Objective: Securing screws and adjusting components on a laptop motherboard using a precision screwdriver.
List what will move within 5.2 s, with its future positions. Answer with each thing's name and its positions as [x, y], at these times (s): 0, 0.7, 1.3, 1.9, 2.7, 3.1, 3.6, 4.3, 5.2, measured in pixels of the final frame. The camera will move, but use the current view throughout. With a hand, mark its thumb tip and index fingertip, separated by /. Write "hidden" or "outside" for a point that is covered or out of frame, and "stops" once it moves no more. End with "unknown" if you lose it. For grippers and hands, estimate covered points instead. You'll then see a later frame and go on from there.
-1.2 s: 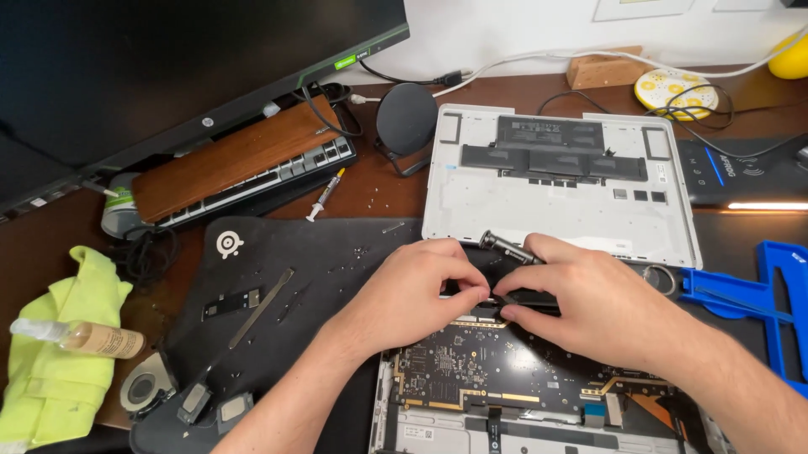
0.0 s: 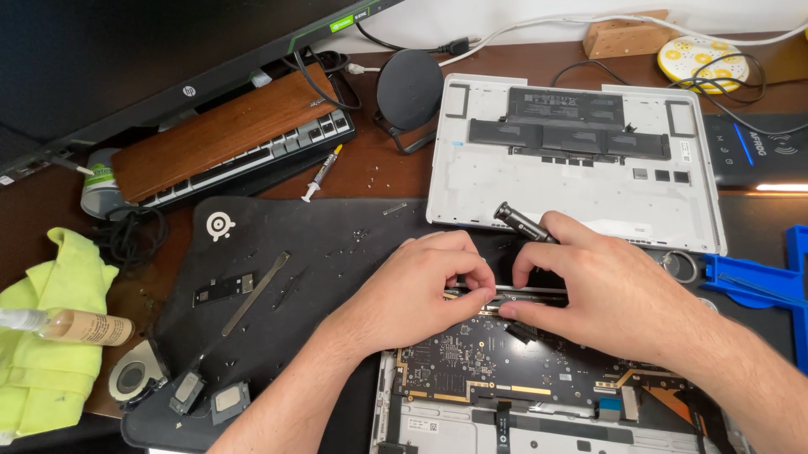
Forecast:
black precision screwdriver: [530, 227] [516, 234] [513, 237] [508, 241] [509, 240] [509, 242] [510, 242] [517, 242] [581, 195]
left hand: [488, 291]/[481, 303] [489, 292]/[497, 300] [489, 300]/[491, 304] [484, 295]/[485, 306] [486, 298]/[483, 308] [488, 299]/[482, 308] [484, 303]/[477, 309] [480, 309]/[491, 315] [521, 342]/[521, 320]
right hand: [504, 315]/[524, 292] [510, 301]/[506, 302] [510, 302]/[507, 304] [510, 300]/[509, 305] [509, 301]/[504, 302] [509, 302]/[504, 300] [511, 300]/[507, 303] [516, 297]/[507, 306] [558, 253]/[541, 256]

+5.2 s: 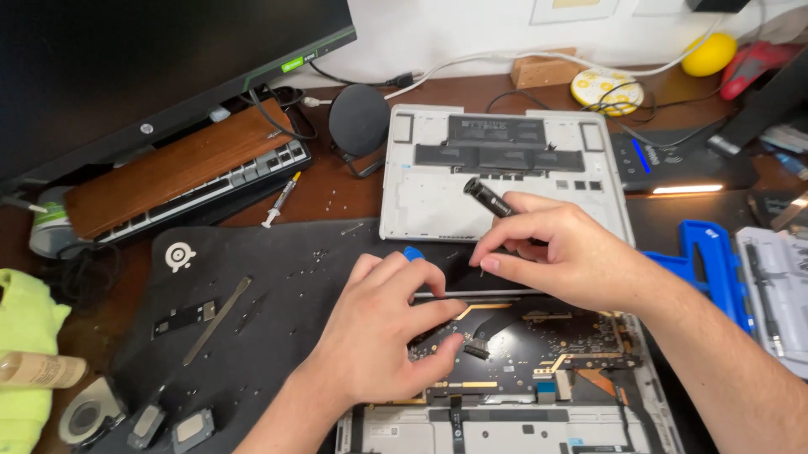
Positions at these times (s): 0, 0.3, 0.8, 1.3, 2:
black precision screwdriver: [500, 208] [550, 204] [552, 237] [569, 213] [649, 161]
black flat cable with connector: [487, 332] [503, 327] [518, 278] [532, 233] [551, 283]
left hand: [458, 339]/[458, 319] [497, 365]/[487, 330] [496, 273]/[498, 268] [547, 339]/[543, 318] [544, 328]/[533, 317]
right hand: [486, 258]/[473, 262] [539, 260]/[525, 269] [541, 308]/[532, 288] [551, 280]/[559, 269] [605, 190]/[591, 193]

